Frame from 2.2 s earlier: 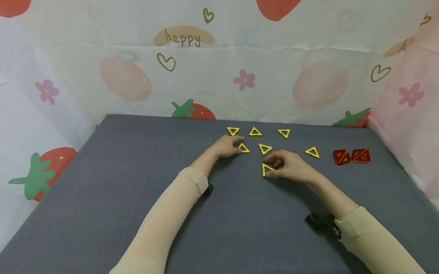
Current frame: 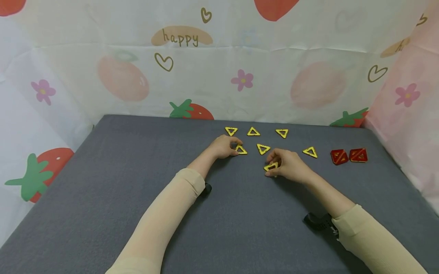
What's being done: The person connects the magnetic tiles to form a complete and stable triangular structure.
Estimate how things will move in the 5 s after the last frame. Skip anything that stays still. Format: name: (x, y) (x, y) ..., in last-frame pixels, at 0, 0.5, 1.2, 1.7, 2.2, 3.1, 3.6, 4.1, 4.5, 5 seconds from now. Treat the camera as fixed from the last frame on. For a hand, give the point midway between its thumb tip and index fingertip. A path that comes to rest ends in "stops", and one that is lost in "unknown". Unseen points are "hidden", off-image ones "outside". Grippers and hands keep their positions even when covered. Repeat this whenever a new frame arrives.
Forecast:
yellow and red triangular magnetic tile: (272, 167) (268, 172) (245, 190) (236, 211) stops
yellow and red triangular magnetic tile: (240, 150) (240, 150) (240, 150) (240, 150) (240, 150) (237, 148) (234, 150) (230, 155) (225, 163) (218, 183)
left hand: (237, 147) (237, 147) (237, 147) (237, 147) (237, 147) (234, 146) (231, 145) (226, 150) (221, 158) (218, 175)
right hand: (260, 166) (257, 169) (241, 182) (230, 200) (229, 201) (231, 207) stops

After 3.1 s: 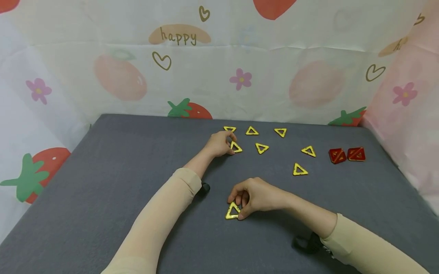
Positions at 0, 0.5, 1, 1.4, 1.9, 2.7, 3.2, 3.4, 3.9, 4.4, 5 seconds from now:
yellow and red triangular magnetic tile: (235, 148) (232, 150) (229, 154) (223, 162) (217, 183) (223, 208) (225, 209) stops
left hand: (232, 145) (230, 144) (225, 149) (220, 158) (216, 175) (220, 197) (223, 198) (226, 200) (225, 201) stops

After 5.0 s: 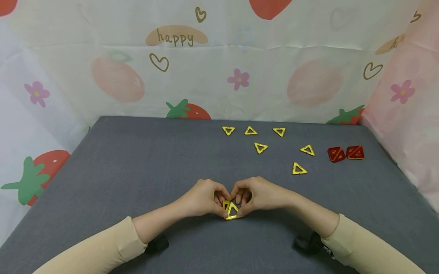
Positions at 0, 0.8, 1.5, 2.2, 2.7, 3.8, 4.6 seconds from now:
yellow and red triangular magnetic tile: (261, 147) (261, 147) (260, 147) (262, 148) (258, 151) (244, 177) (241, 200)
right hand: (231, 203) (252, 150) (255, 144) (256, 148) (254, 147) (241, 172) (237, 193)

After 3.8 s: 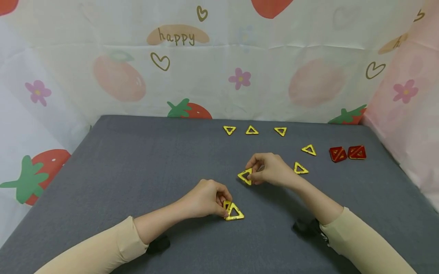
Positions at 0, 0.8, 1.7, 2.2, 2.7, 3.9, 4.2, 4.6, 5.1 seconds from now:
yellow and red triangular magnetic tile: (246, 177) (242, 200) (239, 205) (239, 206) stops
right hand: (243, 171) (239, 193) (235, 201) stops

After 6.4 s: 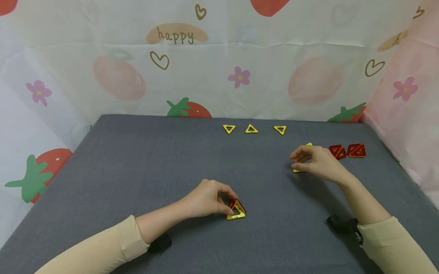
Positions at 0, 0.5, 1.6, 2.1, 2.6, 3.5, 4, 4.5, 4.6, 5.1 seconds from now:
yellow and red triangular magnetic tile: (298, 168) (299, 167) (298, 170) (288, 168) (274, 174) (255, 195) (242, 210) (237, 212) stops
right hand: (283, 162) (291, 161) (290, 164) (281, 164) (271, 171) (251, 191) (239, 204) (234, 209) stops

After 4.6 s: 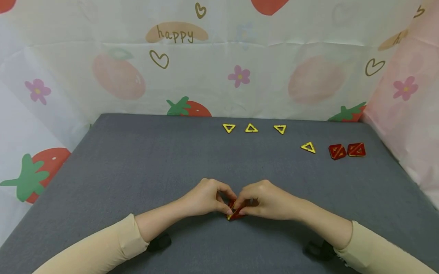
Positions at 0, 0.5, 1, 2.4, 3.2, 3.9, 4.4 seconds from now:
yellow and red triangular magnetic tile: (235, 213) (235, 213) (235, 213) (235, 213) (237, 212) (261, 185) (293, 174)
yellow and red triangular magnetic tile: (231, 206) (231, 207) (231, 208) (232, 209) (232, 208) (257, 181) (289, 171)
yellow and red triangular magnetic tile: hidden hidden (239, 206) (239, 207) (240, 206) (263, 180) (296, 169)
yellow and red triangular magnetic tile: (237, 212) (237, 213) (236, 213) (235, 213) (237, 211) (262, 184) (294, 174)
right hand: (234, 208) (234, 206) (236, 204) (231, 203) (232, 203) (257, 178) (288, 168)

